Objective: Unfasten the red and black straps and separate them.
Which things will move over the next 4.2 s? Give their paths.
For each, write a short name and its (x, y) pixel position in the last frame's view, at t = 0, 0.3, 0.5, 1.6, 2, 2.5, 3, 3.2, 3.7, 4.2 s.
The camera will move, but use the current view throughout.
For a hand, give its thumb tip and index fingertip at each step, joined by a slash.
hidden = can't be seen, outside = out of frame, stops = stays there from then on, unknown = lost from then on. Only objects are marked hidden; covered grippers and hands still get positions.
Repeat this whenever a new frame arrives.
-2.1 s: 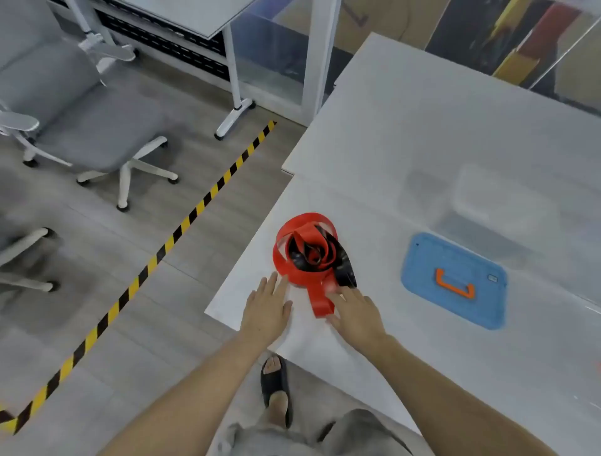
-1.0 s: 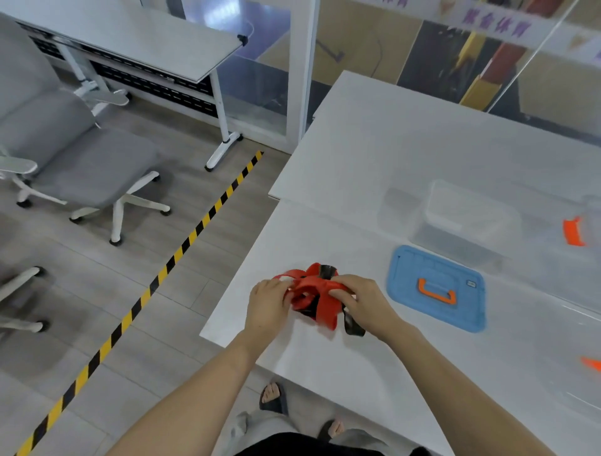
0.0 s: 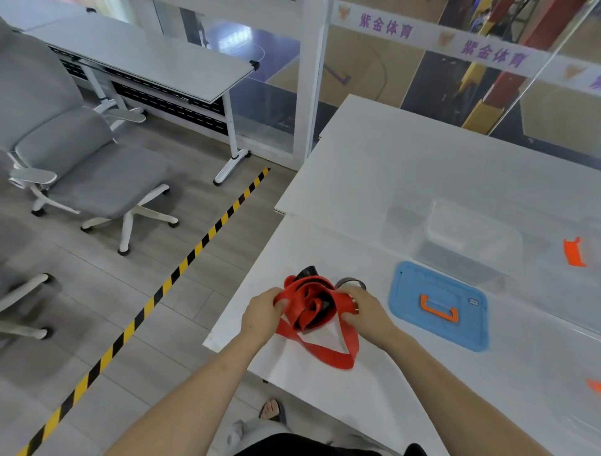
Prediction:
red strap: (310, 310) (318, 313) (325, 321) (347, 336) (335, 333) (334, 322) (330, 313) (334, 316) (334, 329) (334, 329)
black strap: (321, 296) (322, 285) (317, 283) (334, 304) (331, 309) (326, 309) (323, 309) (320, 306) (321, 321) (315, 325)
left hand: (283, 298)/(288, 304) (303, 288)/(309, 284) (315, 318)/(321, 313) (297, 284)/(311, 281) (298, 285)/(308, 287) (294, 284)/(300, 286) (293, 313)/(294, 285) (293, 308)/(292, 295) (292, 305)/(288, 287) (301, 345)/(263, 324)
right hand: (345, 317)/(334, 295) (334, 293)/(329, 297) (334, 275)/(329, 292) (385, 333)/(377, 326) (352, 317)/(354, 315) (361, 357)/(363, 327) (357, 333)/(367, 309) (357, 320)/(357, 301) (378, 362)/(371, 345) (345, 337)/(349, 337)

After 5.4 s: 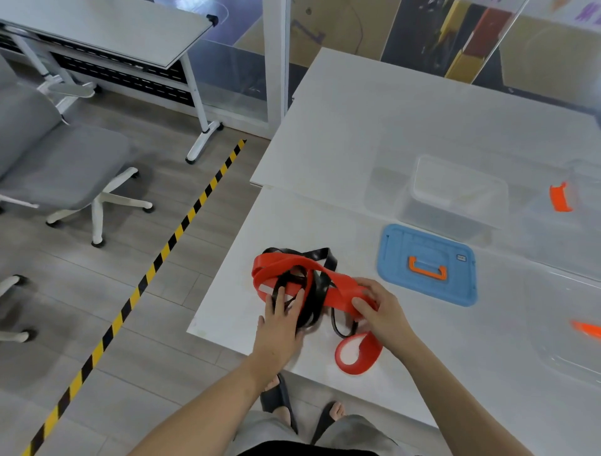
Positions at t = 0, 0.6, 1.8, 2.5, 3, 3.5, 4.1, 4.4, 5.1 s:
red strap: (329, 296) (337, 307) (324, 293) (329, 303) (344, 307) (350, 305) (358, 319) (352, 320) (347, 328)
black strap: (308, 287) (302, 279) (294, 291) (301, 289) (316, 293) (318, 295) (322, 292) stops
left hand: (304, 327)/(298, 288) (267, 281)/(273, 271) (287, 318)/(255, 301) (285, 294)/(266, 283) (302, 289)/(281, 278) (292, 281)/(276, 267) (281, 302)/(286, 288) (279, 302)/(283, 285) (306, 317)/(298, 305)
right hand: (356, 297)/(353, 282) (367, 320)/(361, 301) (318, 294)/(322, 275) (324, 313)/(321, 285) (339, 322)/(343, 291) (354, 314)/(359, 286) (364, 335)/(367, 305) (344, 332)/(349, 292) (347, 321)/(344, 310)

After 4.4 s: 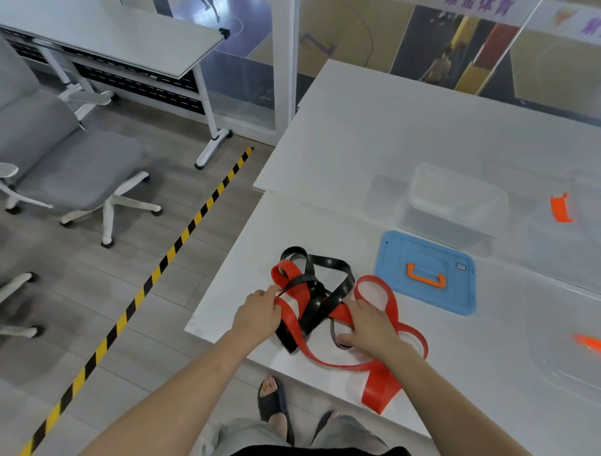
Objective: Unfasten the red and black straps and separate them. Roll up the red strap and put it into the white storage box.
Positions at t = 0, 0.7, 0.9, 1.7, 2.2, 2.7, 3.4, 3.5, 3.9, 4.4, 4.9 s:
red strap: (346, 324) (341, 332) (338, 333) (339, 349) (329, 319) (334, 315) (338, 322) (338, 322) (346, 342) (350, 350) (393, 349)
black strap: (316, 296) (314, 293) (313, 293) (312, 273) (317, 259) (327, 270) stops
left hand: (274, 303)/(279, 287) (301, 320)/(293, 308) (298, 308)/(293, 305) (286, 242)/(296, 221) (303, 220)/(306, 208) (294, 290)/(288, 272) (295, 310)/(286, 264) (290, 303)/(283, 277) (279, 338)/(280, 315) (271, 389)/(283, 328) (333, 349)/(330, 329)
right hand: (337, 336)/(344, 296) (341, 325)/(338, 314) (351, 321)/(343, 317) (320, 290)/(318, 285) (326, 266)/(327, 247) (342, 316)/(348, 299) (360, 315)/(367, 310) (360, 311)/(379, 295) (376, 306)/(386, 293) (372, 340)/(380, 316) (414, 329)/(412, 321)

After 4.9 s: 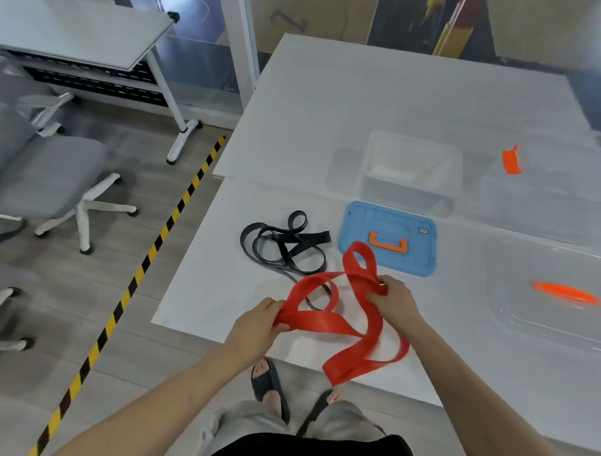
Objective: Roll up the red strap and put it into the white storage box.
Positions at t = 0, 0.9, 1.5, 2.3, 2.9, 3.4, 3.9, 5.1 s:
red strap: (349, 315) (420, 307) (394, 329) (394, 323) (402, 314) stops
black strap: (286, 248) (286, 248) (286, 248) (286, 248) (286, 248) (290, 254) (291, 261) (309, 248)
left hand: (290, 322)/(288, 304) (416, 326)/(412, 327) (374, 344)/(356, 328) (350, 335)/(345, 318) (300, 287)/(298, 275) (267, 235)/(261, 220) (255, 251)/(267, 237) (280, 214)/(288, 210)
right hand: (368, 294)/(368, 287) (435, 306)/(445, 275) (397, 323)/(412, 289) (408, 295)/(412, 280) (344, 273)/(343, 260) (284, 232)/(286, 217) (299, 251)/(303, 238) (318, 254)/(324, 229)

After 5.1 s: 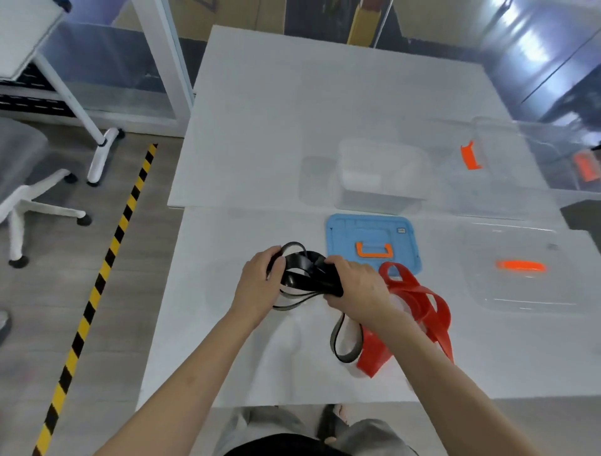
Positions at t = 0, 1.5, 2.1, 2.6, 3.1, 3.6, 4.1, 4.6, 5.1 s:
red strap: (413, 310) (413, 310) (413, 310) (413, 310) (401, 326) (420, 328) (446, 324) (435, 330) (449, 317)
black strap: (310, 280) (586, 353) outside outside stops
left hand: (281, 257)/(286, 249) (547, 354)/(521, 333) (554, 345)/(529, 323) (475, 356)/(460, 337) (434, 383)/(419, 368) (476, 369)/(457, 349) (499, 336)/(508, 325) (511, 315)/(522, 303) (521, 257)/(503, 223)
right hand: (328, 291)/(327, 261) (579, 361)/(565, 325) (581, 346)/(571, 326) (506, 345)/(491, 326) (465, 372)/(442, 359) (477, 357)/(477, 348) (518, 321)/(514, 313) (482, 323)/(483, 279) (516, 256)/(516, 222)

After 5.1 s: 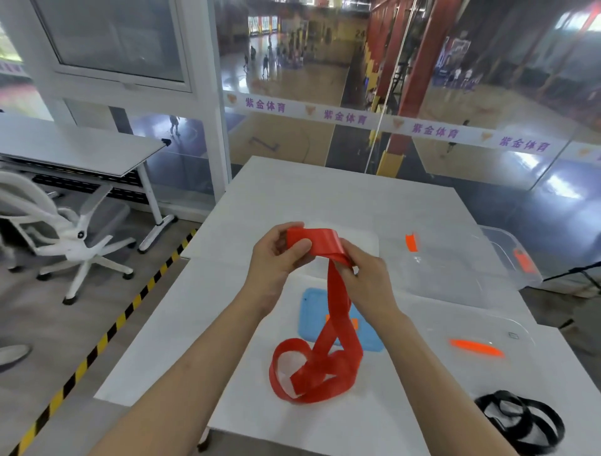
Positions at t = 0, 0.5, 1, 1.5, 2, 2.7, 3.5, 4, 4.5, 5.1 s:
red strap: (327, 324) (327, 337) (335, 336) (334, 346) (325, 351) (320, 341) (330, 340) (313, 334) (334, 287) (323, 304)
left hand: (307, 241)/(303, 226) (306, 257)/(301, 246) (310, 253)/(304, 244) (301, 261)/(298, 249) (322, 309)/(313, 289) (315, 265)/(321, 252) (308, 267)/(314, 248) (310, 248)/(316, 231) (311, 191)/(317, 170) (317, 215)/(321, 198)
right hand: (339, 261)/(333, 238) (321, 299)/(335, 267) (325, 298)/(340, 269) (339, 289)/(336, 278) (330, 300)/(333, 290) (324, 308)/(340, 291) (333, 293)/(341, 283) (339, 270)/(334, 261) (363, 200)/(362, 183) (338, 257)/(346, 241)

